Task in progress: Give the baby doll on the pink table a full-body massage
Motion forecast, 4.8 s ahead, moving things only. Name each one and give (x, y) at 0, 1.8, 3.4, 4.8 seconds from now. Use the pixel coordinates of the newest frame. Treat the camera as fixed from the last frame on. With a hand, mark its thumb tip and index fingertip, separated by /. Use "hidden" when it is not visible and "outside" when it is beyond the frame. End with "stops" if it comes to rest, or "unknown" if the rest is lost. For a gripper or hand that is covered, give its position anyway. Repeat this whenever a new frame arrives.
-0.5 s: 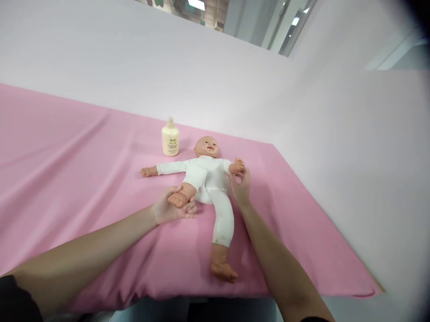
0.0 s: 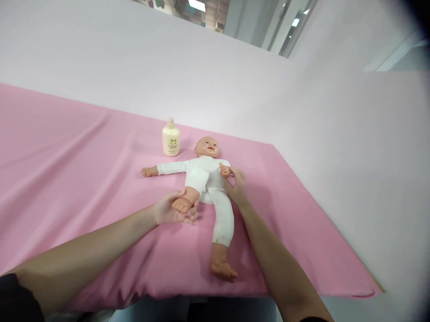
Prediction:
left hand: (185, 190)/(194, 205) (177, 224)/(192, 240) (254, 166)/(250, 164) (253, 168)/(249, 179)
right hand: (224, 177)/(226, 169) (249, 169)/(257, 165) (259, 167)/(247, 169) (258, 169)/(247, 171)

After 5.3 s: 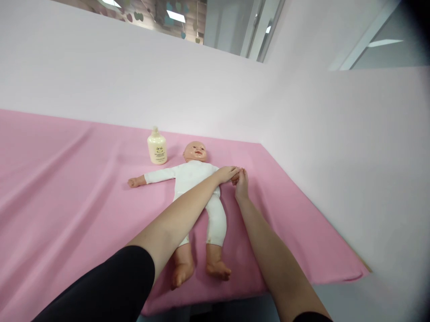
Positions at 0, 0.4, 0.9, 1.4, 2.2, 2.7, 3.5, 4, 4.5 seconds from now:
left hand: (242, 168)/(240, 178) (240, 168)/(238, 177) (241, 168)/(239, 178) (240, 178)/(238, 175) (240, 178)/(239, 176) (239, 167)/(239, 175) (238, 166)/(239, 174) (242, 171)/(238, 178) (242, 168)/(239, 177)

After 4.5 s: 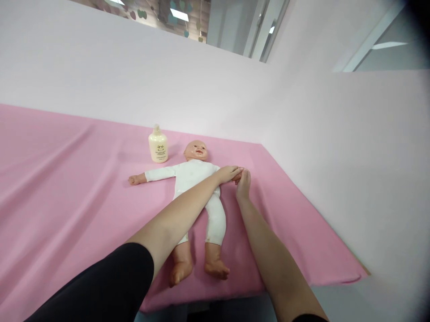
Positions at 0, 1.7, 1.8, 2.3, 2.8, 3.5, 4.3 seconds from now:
left hand: (242, 168)/(239, 177) (240, 171)/(244, 161) (240, 172)/(243, 161) (241, 169)/(238, 164) (238, 163)/(240, 164) (242, 177)/(242, 168) (241, 177)/(243, 173)
right hand: (247, 168)/(238, 171) (239, 169)/(241, 163) (241, 170)/(240, 163) (241, 169)/(234, 168) (235, 169)/(234, 166) (248, 168)/(243, 170) (243, 168)/(244, 166)

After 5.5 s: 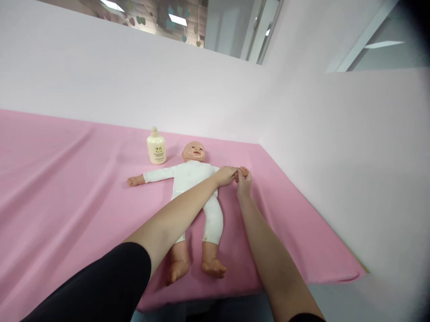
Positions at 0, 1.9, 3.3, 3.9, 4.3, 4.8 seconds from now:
left hand: (238, 175)/(240, 175) (170, 182)/(172, 183) (135, 159)/(148, 162) unknown
right hand: (240, 168)/(242, 167) (230, 176)/(237, 166) (148, 173)/(143, 162) (147, 171)/(149, 167) (148, 169)/(149, 158) (150, 176)/(154, 164)

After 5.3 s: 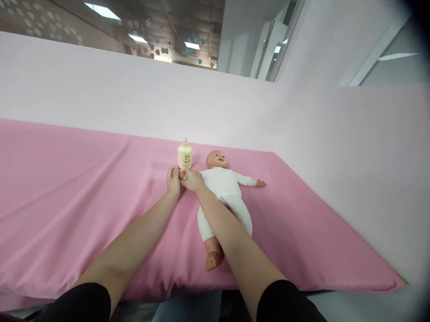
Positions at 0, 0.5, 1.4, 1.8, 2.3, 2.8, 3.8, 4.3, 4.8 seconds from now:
right hand: (179, 180)/(182, 175) (178, 179)/(181, 173) (182, 172)/(181, 176) (178, 182)/(179, 174) (182, 183)/(181, 174) (181, 184)/(183, 179) (179, 176)/(184, 176) (188, 182)/(184, 177) (210, 232)/(201, 221)

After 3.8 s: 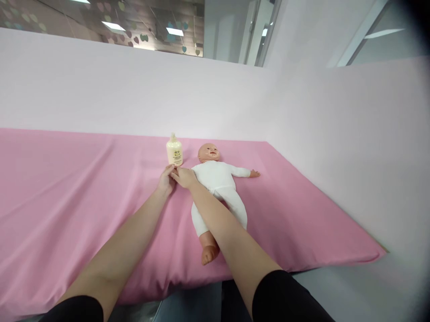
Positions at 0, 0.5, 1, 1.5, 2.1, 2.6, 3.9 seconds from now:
left hand: (174, 166)/(173, 167) (167, 167)/(165, 168) (163, 172)/(164, 167) (163, 174)/(165, 168) (167, 173)/(170, 166) (208, 192)/(205, 188) (212, 207)/(222, 207)
right hand: (169, 173)/(175, 173) (179, 179)/(174, 175) (203, 229)/(194, 218) (219, 229)/(195, 226) (212, 229)/(203, 220) (215, 218)/(213, 211) (216, 259)/(209, 241)

